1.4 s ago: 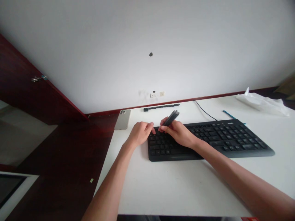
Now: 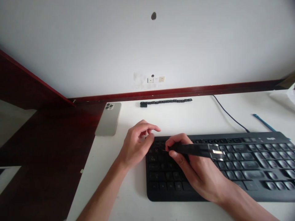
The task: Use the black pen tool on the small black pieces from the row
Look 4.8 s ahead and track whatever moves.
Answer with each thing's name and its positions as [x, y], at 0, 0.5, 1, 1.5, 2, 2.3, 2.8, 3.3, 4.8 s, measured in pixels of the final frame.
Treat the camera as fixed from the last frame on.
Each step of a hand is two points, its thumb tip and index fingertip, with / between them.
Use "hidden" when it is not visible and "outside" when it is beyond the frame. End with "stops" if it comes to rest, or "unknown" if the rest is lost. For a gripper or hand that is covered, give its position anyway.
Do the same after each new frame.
black pen-shaped keycap puller: [196, 150] [196, 180] [196, 179] [190, 183] [195, 178] [194, 180] [192, 187] [187, 182] [183, 186]
left hand: [154, 132]/[160, 133] [152, 132]/[159, 132] [152, 128]/[156, 129] [153, 129]/[157, 130] [156, 136]/[162, 135] [162, 152]/[168, 150] [166, 154]/[173, 151] [167, 156]/[173, 151] [167, 154]/[171, 153]
right hand: [172, 151]/[168, 149] [171, 164]/[173, 164] [175, 164]/[173, 164] [171, 162]/[168, 167] [176, 161]/[166, 156] [173, 159]/[177, 164] [178, 157]/[177, 164] [173, 153]/[174, 158] [176, 154]/[177, 163]

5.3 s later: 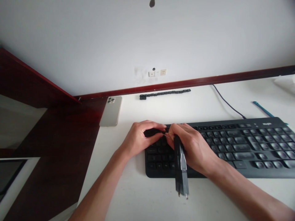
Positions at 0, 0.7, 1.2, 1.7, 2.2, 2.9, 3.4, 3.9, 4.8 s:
black pen-shaped keycap puller: [181, 163] [192, 154] [186, 153] [183, 150] [180, 149] [183, 147] [183, 146] [182, 146] [184, 144]
small black keycap: hidden [148, 116] [151, 123] [145, 119] [144, 119] [142, 118] [149, 104] [146, 100] [147, 99]
left hand: [162, 134]/[166, 128] [151, 117]/[148, 112] [151, 119]/[152, 118] [144, 115]/[144, 114] [138, 118]/[143, 117] [140, 119]/[143, 119] [149, 104]/[151, 105] [147, 102]/[149, 100] [145, 101]/[149, 97]
right hand: [173, 138]/[175, 143] [179, 129]/[182, 129] [177, 132]/[182, 134] [179, 133]/[180, 133] [181, 134]/[179, 132] [180, 133]/[182, 132] [178, 131]/[181, 131] stops

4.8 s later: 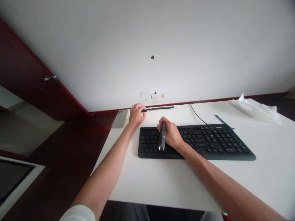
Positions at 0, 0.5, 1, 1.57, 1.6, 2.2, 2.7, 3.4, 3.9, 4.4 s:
black pen-shaped keycap puller: [162, 136] [178, 125] [174, 129] [168, 119] [168, 120] [168, 121] [168, 119] [168, 119] [166, 119] [171, 116]
left hand: [143, 113]/[146, 110] [146, 126]/[149, 124] [155, 126]/[155, 126] [151, 124]/[150, 126] [151, 124]/[150, 126] [152, 124]/[150, 126] [149, 122]/[149, 124] [149, 122]/[148, 125] [150, 123]/[149, 125] [149, 125]/[150, 126]
right hand: [159, 127]/[161, 127] [162, 116]/[164, 122] [154, 124]/[160, 136] [165, 112]/[162, 122] [165, 112]/[162, 121] [165, 113]/[162, 121] [161, 114]/[163, 120] [162, 114]/[163, 120] [158, 119]/[159, 119] [161, 115]/[163, 117]

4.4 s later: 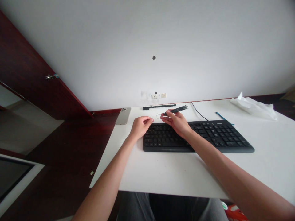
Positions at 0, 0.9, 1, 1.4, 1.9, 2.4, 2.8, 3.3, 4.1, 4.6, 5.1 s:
black pen-shaped keycap puller: [175, 111] [167, 113] [167, 113] [167, 113] [166, 113] [163, 113] [162, 115] [167, 122] [170, 123] stops
left hand: [154, 120]/[154, 122] [157, 126]/[156, 131] [157, 126]/[156, 131] [157, 126]/[155, 132] [156, 125]/[154, 132] [154, 126]/[156, 128] [152, 129]/[154, 131] [161, 129]/[161, 127] [160, 128]/[163, 129] stops
right hand: [165, 110]/[167, 113] [161, 117]/[161, 118] [160, 118]/[160, 119] [160, 117]/[160, 119] [159, 117]/[160, 120] [158, 121]/[157, 124] [157, 122]/[157, 125] [157, 121]/[158, 127] [158, 118]/[161, 128] stops

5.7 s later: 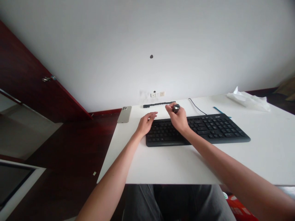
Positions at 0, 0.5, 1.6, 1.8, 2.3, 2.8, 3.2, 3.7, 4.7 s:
small black keycap: hidden hidden [157, 117] [153, 116] [152, 115] [152, 114] [152, 108] stops
left hand: [155, 114]/[158, 113] [149, 111]/[152, 114] [148, 109]/[152, 112] [143, 107]/[147, 109] stops
right hand: [167, 106]/[170, 112] [179, 113]/[176, 108] [158, 116]/[155, 116] [154, 115]/[151, 116] [155, 110]/[152, 111] [155, 112]/[151, 115] [156, 109]/[151, 108] stops

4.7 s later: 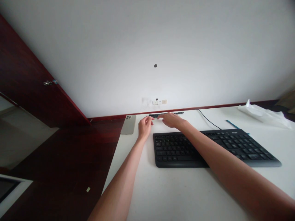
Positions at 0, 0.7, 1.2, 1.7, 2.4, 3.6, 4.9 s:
black pen-shaped keycap puller: hidden hidden [174, 123] [175, 123] [193, 117] [191, 119] [191, 118]
left hand: [151, 118]/[154, 121] [151, 117]/[154, 121] [151, 117]/[154, 121] [151, 118]/[155, 121] [157, 120]/[160, 124] [173, 127]/[173, 129] [173, 127]/[172, 129]
right hand: [164, 120]/[158, 118] [163, 119]/[156, 117] [167, 115]/[165, 115] [177, 125]/[175, 123] [181, 116]/[183, 119] [184, 119]/[181, 119] [185, 119]/[182, 120]

